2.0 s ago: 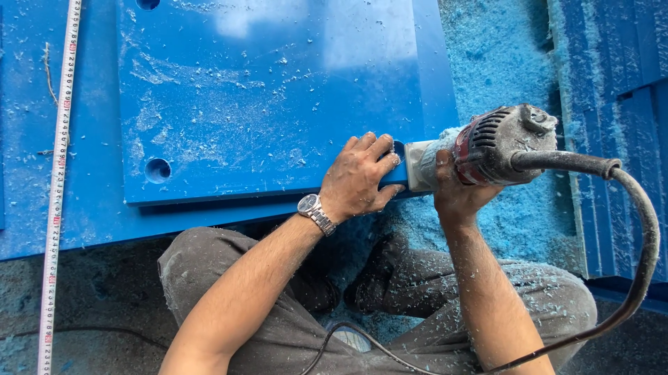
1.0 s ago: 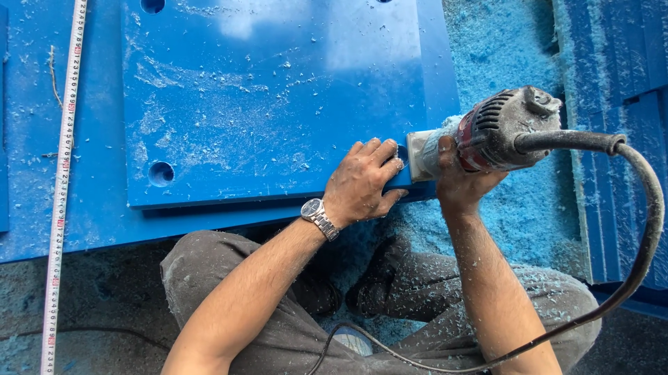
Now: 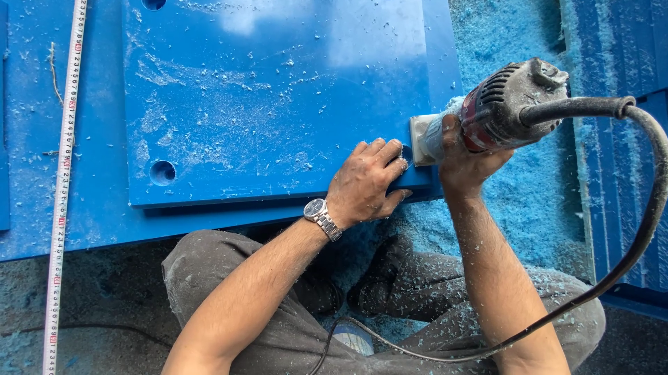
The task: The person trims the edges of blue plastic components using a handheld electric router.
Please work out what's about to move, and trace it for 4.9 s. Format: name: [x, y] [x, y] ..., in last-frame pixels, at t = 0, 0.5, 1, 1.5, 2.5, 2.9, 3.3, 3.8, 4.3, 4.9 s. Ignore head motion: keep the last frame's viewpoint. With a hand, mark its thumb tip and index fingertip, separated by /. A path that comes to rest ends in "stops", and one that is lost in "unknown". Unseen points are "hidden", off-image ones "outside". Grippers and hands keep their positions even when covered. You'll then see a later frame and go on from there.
handheld electric router: [493, 112] [491, 103] [489, 95] [489, 84] [487, 66] [485, 71] [490, 157] [481, 73] [482, 62] [482, 48]
right hand: [447, 123]/[494, 109] [447, 114]/[481, 100] [445, 105]/[471, 94] [446, 96]/[483, 82] [442, 77]/[471, 66] [443, 84]/[465, 79] [446, 163]/[505, 143] [437, 84]/[458, 75] [438, 76]/[463, 68] [438, 63]/[463, 53]

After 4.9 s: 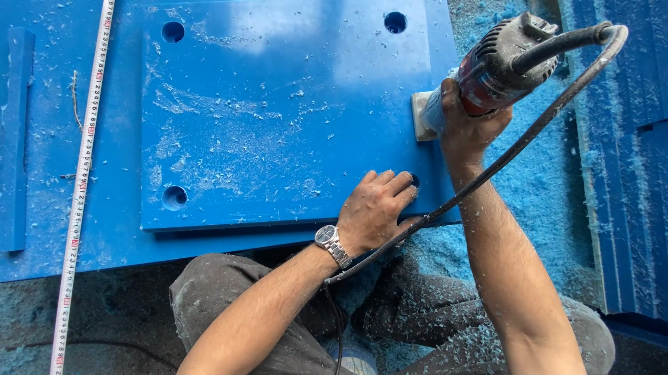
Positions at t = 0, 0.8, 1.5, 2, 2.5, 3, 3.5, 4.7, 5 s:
handheld electric router: [487, 75] [487, 59] [486, 46] [485, 37] [486, 26] [485, 18] [485, 11] outside outside
blue plastic plate with four corner holes: [287, 106] [287, 106] [287, 108] [288, 109] [288, 110] [288, 110] [291, 112] [294, 120] [293, 121]
left hand: [418, 224]/[411, 193] [418, 223]/[411, 196] [416, 226]/[411, 197] [418, 228]/[412, 200] [419, 230]/[412, 203] [421, 231]/[417, 201] [423, 232]/[415, 204] [424, 241]/[415, 219] [424, 243]/[414, 222]
right hand: [445, 89]/[469, 79] [445, 72]/[474, 63] [442, 62]/[478, 47] [443, 52]/[479, 37] [443, 44]/[482, 26] [443, 36]/[480, 18] [445, 28]/[487, 6] [450, 12]/outside [450, 9]/outside

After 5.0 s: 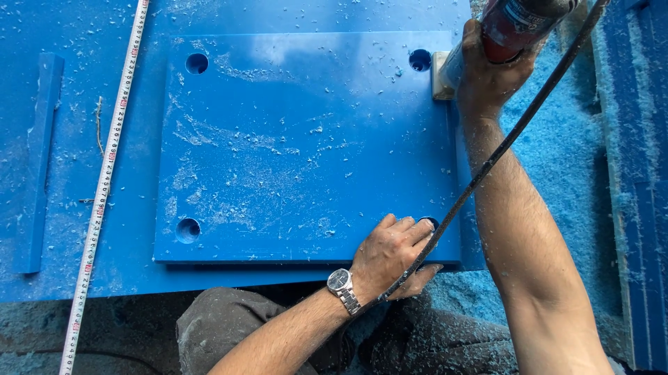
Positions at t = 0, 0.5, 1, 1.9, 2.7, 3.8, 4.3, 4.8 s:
handheld electric router: [506, 26] [505, 22] [505, 19] [515, 68] [539, 112] [538, 70] [543, 63] [544, 57]
blue plastic plate with four corner holes: [307, 142] [309, 144] [310, 147] [309, 151] [313, 187] [314, 186] [316, 189] [317, 191]
left hand: [434, 271]/[425, 248] [434, 275]/[428, 251] [436, 278]/[431, 256] [446, 280]/[429, 255] [448, 347]/[426, 311] [445, 347]/[431, 303] [450, 349]/[432, 306] [448, 347]/[431, 314]
right hand: [469, 37]/[512, 18] [470, 33]/[515, 13] [471, 26]/[518, 5] [473, 79]/[514, 60] [497, 115]/[533, 99] [494, 83]/[544, 65] [500, 74]/[549, 57] [502, 66]/[551, 48]

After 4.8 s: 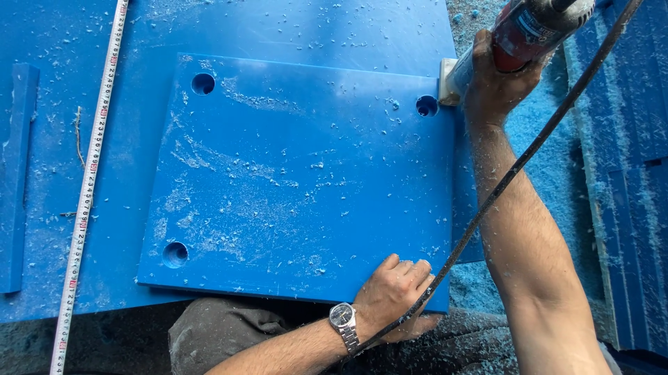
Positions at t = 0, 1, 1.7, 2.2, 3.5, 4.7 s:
handheld electric router: [517, 36] [507, 111] [521, 55] [541, 47] [573, 230] [488, 240]
blue plastic plate with four corner holes: [304, 177] [300, 182] [306, 181] [307, 193] [294, 134] [312, 123]
left hand: [439, 319]/[421, 290] [440, 329]/[416, 294] [438, 331]/[424, 296] [438, 337]/[418, 306] [414, 213]/[407, 186] [424, 282]/[403, 218]
right hand: [478, 46]/[523, 27] [471, 115]/[500, 99] [484, 66]/[517, 50] [510, 48]/[538, 34] [531, 237]/[584, 214] [450, 242]/[470, 233]

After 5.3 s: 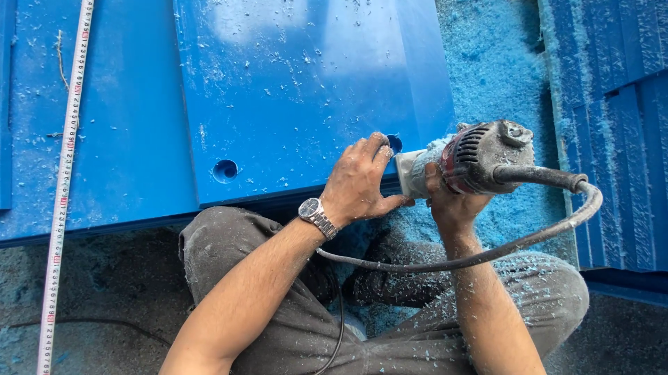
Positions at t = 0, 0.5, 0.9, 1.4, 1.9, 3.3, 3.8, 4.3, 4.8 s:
handheld electric router: [466, 161] [470, 162] [474, 160] [476, 162] [473, 157] [468, 134] [468, 123] [467, 113] [466, 104]
left hand: [411, 206]/[386, 152] [413, 205]/[388, 153] [417, 204]/[388, 154] [388, 192]/[391, 160] [391, 190]/[389, 159] [392, 195]/[389, 165] stops
right hand: [428, 168]/[462, 151] [432, 169]/[464, 151] [437, 167]/[464, 151] [438, 171]/[484, 150] [436, 165]/[483, 146] [432, 144]/[483, 127] [432, 134]/[481, 116] [430, 124]/[472, 107] [429, 115]/[465, 102]

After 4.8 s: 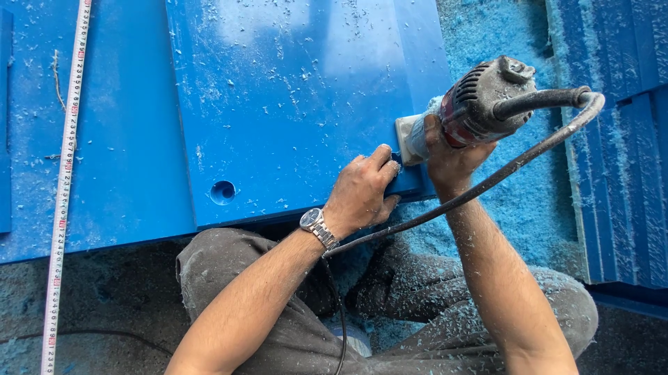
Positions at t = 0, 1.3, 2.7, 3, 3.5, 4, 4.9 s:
handheld electric router: [466, 108] [462, 84] [459, 58] [459, 53] [457, 46] [456, 40] [456, 26]
blue plastic plate with four corner holes: [288, 68] [288, 68] [288, 74] [288, 73] [289, 76] stops
left hand: [392, 202]/[392, 173] [392, 205]/[395, 170] [389, 197]/[392, 173] [390, 199]/[391, 176] [399, 201]/[396, 177] [399, 208]/[395, 184] [402, 211]/[400, 179]
right hand: [428, 120]/[465, 106] [421, 96]/[446, 85] [419, 72]/[447, 59] [420, 67]/[447, 56] [416, 61]/[447, 46] [416, 57]/[446, 42] [416, 42]/[446, 28]

